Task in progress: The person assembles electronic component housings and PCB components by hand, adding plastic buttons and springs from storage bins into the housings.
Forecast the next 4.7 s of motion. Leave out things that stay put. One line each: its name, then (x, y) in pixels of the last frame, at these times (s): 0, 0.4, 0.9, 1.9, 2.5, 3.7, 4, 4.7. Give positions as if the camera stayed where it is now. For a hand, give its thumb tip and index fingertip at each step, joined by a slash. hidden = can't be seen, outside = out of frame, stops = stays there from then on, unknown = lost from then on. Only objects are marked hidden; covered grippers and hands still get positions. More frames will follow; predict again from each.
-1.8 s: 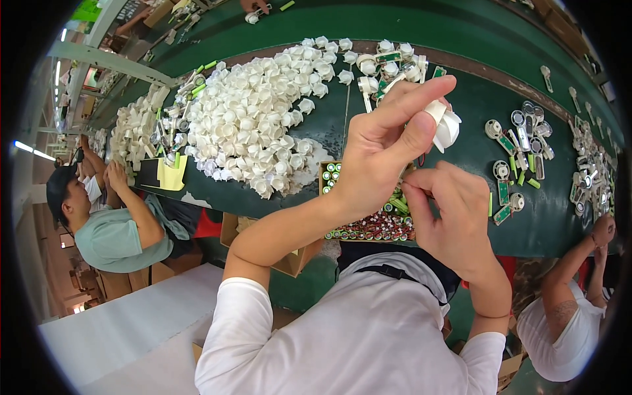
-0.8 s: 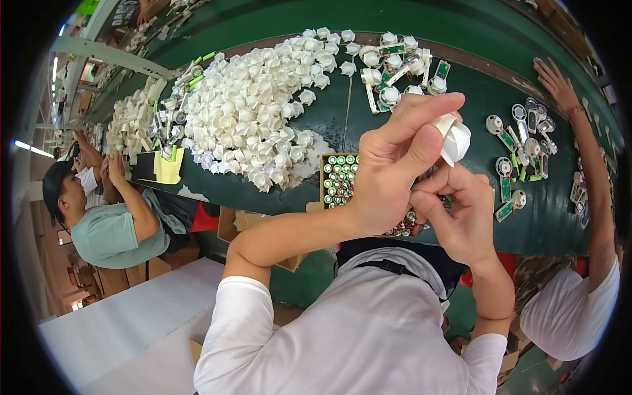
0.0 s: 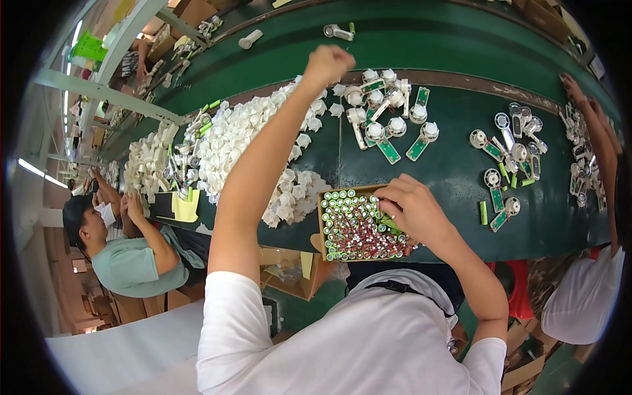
white mini fan housing with green circuit board: (363, 92) (344, 73) (341, 119) (353, 159) (359, 162) (373, 183) (378, 125) hidden
green battery with wire lead: (389, 222) (387, 222) (407, 219) hidden hidden (405, 236) hidden hidden
left hand: (345, 61)/(342, 58) (353, 83)/(348, 71) (347, 130)/(338, 105) (310, 128)/(355, 120) (319, 137)/(358, 127) (341, 167)/(370, 144) (347, 96)/(371, 95) (359, 109)/(341, 106)
right hand: (380, 207)/(379, 198) (375, 210)/(379, 204) (393, 182)/(390, 173) (380, 200)/(375, 191) (375, 208)/(374, 200) (375, 226)/(379, 227) (390, 180)/(393, 165) (393, 184)/(392, 179)

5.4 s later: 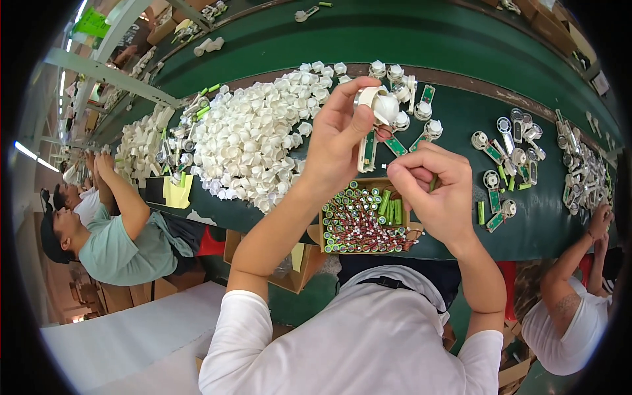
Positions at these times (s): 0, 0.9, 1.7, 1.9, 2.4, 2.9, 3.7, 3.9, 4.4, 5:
white mini fan housing with green circuit board: (374, 118) (382, 152) (322, 8) (242, 62) stops
white mini fan housing with green circuit board: (375, 72) (375, 72) (375, 72) (375, 72) (375, 67) (374, 119) (386, 133) (386, 140) (362, 136) (367, 151)
green battery with wire lead: (433, 183) (426, 206) (346, 18) (250, 46) stops
green battery with wire lead: hidden hidden hidden hidden hidden (404, 191) (431, 204) (428, 204) (420, 204) (417, 200)
left hand: (364, 102)/(374, 79) (387, 153)/(382, 109) outside/(323, 1) (371, 47)/(359, 41) (382, 68)/(372, 55) (392, 104)/(395, 88) (413, 164)/(414, 155) (410, 165)/(411, 158) (377, 129)/(377, 92) (379, 141)/(391, 102)
right hand: (395, 172)/(395, 172) (389, 196)/(392, 201) (409, 180)/(411, 166) (408, 189)/(413, 184) (401, 185)/(402, 181) (411, 172)/(415, 172) (429, 170)/(422, 157) (422, 172)/(422, 162) (397, 189)/(396, 189) (391, 195)/(392, 199)

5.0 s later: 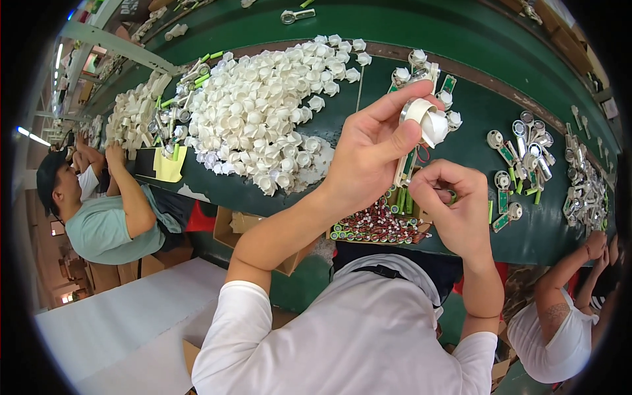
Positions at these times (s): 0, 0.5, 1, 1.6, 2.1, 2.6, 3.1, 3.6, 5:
white mini fan housing with green circuit board: (417, 136) (426, 145) (415, 150) (412, 156) (390, 58) (370, 4) stops
white mini fan housing with green circuit board: (412, 124) (412, 124) (412, 124) (412, 124) (412, 124) (413, 126) (384, 136) (409, 137) (381, 122)
green battery with wire lead: (451, 197) (453, 199) (444, 202) (420, 81) (384, 2) (400, 3) stops
green battery with wire lead: hidden hidden hidden hidden hidden hidden (403, 195) (449, 207) (470, 214)
left hand: (417, 126)/(428, 86) (425, 147)/(432, 93) (415, 155)/(423, 103) (422, 158)/(429, 110) outside (405, 117)/(394, 100) (386, 127)/(378, 106) (410, 116)/(410, 109) (364, 116)/(371, 71)
right hand: (414, 186)/(414, 190) (412, 190)/(410, 195) (408, 195)/(413, 201) (409, 197)/(415, 200) (422, 176)/(422, 162) (414, 187)/(414, 182) (417, 205)/(416, 197) (435, 166)/(442, 170) (431, 200)/(432, 203)

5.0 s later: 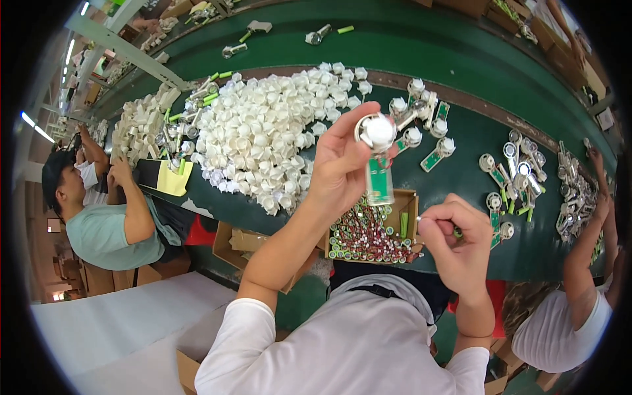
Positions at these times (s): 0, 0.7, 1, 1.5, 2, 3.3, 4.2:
white mini fan housing with green circuit board: (377, 153) (362, 176) (355, 183) (340, 192) (385, 134) (343, 23) (343, 23)
white mini fan housing with green circuit board: (397, 109) (397, 109) (397, 109) (397, 109) hidden (385, 119) (404, 164)
green battery with wire lead: (458, 232) (406, 228) (399, 236) hidden hidden (356, 21) (356, 21)
left hand: (363, 145)/(371, 102) (358, 177)/(364, 117) (368, 198)/(372, 132) (366, 211)/(371, 160) (395, 120)/(384, 88) (384, 122)/(390, 95) (395, 150)/(406, 118)
right hand: (423, 221)/(424, 223) (375, 217)/(381, 220) (371, 223)/(372, 229) (363, 228)/(368, 233) (400, 185)/(405, 167) (417, 234)/(414, 223) (427, 215)/(422, 207)

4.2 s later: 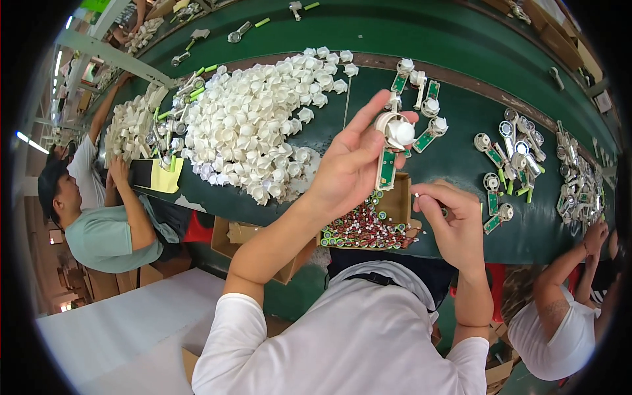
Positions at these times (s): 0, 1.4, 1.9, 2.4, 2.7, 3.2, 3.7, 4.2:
white mini fan housing with green circuit board: (393, 145) (408, 170) (403, 173) (401, 177) (402, 183) (372, 18) (392, 18) (392, 18)
white mini fan housing with green circuit board: (394, 103) (394, 103) (394, 103) (394, 103) (394, 103) (394, 103) (386, 112) (364, 106)
left hand: (380, 130)/(391, 96) (393, 180)/(404, 121) (393, 186)/(402, 129) (392, 189)/(394, 137) (393, 194)/(400, 143) (371, 2)/outside (394, 109)/(388, 92) (363, 87)/(379, 83)
right hand: (419, 198)/(413, 189) (396, 208)/(396, 217) (392, 211)/(396, 217) (390, 215)/(397, 220) (390, 216)/(396, 223) (424, 173)/(425, 158) (385, 198)/(376, 186) (387, 197)/(386, 188)

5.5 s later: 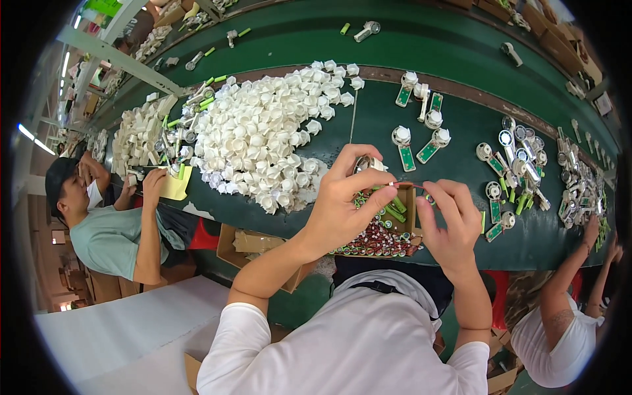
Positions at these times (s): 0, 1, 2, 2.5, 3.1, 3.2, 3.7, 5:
white mini fan housing with green circuit board: (369, 170) (386, 185) (363, 180) (364, 195) (370, 208) (368, 208) (370, 208) (355, 16)
green battery with wire lead: (429, 199) (438, 218) (402, 242) (396, 235) hidden hidden hidden (376, 30)
left hand: (392, 195)/(393, 183) (392, 186)/(402, 181) (343, 178)/(360, 129) (348, 200)/(360, 146) (357, 226)/(369, 166) (355, 225)/(368, 165) (355, 217)/(375, 163) (396, 154)/(404, 133)
right hand: (421, 198)/(427, 186) (410, 205)/(412, 200) (374, 218)/(379, 220) (368, 230)/(376, 231) (369, 240)/(379, 244) (370, 239)/(381, 242) (374, 240)/(387, 239) (418, 188)/(421, 191)

